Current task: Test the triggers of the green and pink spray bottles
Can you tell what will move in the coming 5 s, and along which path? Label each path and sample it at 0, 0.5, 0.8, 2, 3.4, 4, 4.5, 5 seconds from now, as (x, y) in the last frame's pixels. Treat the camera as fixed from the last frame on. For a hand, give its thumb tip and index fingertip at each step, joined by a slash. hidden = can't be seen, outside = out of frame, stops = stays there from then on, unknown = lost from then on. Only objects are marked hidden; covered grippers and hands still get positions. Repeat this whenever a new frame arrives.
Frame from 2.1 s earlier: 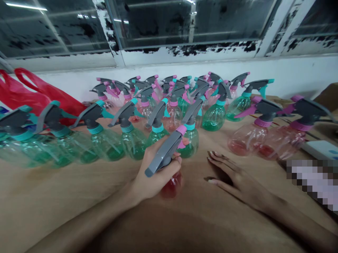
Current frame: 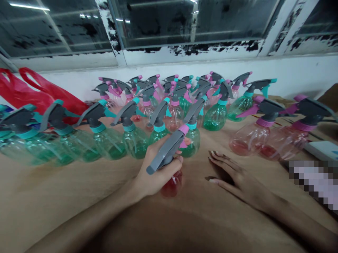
pink spray bottle with grey trigger head: (171, 166) (171, 166) (171, 166) (170, 168) (171, 167) (171, 167) (171, 171) (172, 174)

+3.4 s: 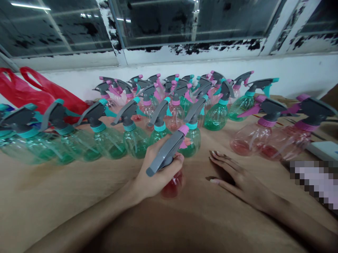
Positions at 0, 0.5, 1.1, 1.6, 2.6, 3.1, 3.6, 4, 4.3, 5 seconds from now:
pink spray bottle with grey trigger head: (171, 167) (171, 167) (172, 170) (173, 173) stops

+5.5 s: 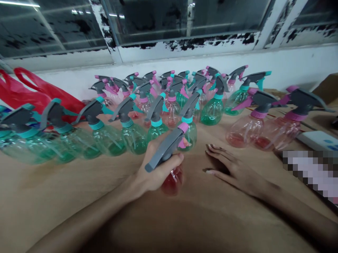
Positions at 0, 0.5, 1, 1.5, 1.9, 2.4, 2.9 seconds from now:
pink spray bottle with grey trigger head: (192, 162) (216, 161) (250, 150) (225, 127) (239, 120) stops
pink spray bottle with grey trigger head: (249, 123) (249, 123) (249, 123) (249, 123) (249, 123) (247, 123) (257, 145)
right hand: (211, 172)/(207, 151) (214, 197)/(211, 152) (222, 156)/(228, 135) (211, 133)/(219, 119) (241, 132)/(241, 130) (248, 119)/(256, 109) (261, 165)/(266, 141)

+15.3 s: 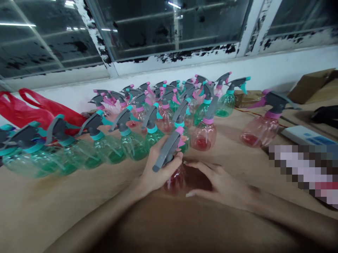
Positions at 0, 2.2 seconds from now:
pink spray bottle with grey trigger head: (173, 166) (210, 125)
left hand: (181, 153)/(183, 144) (225, 176)/(224, 161)

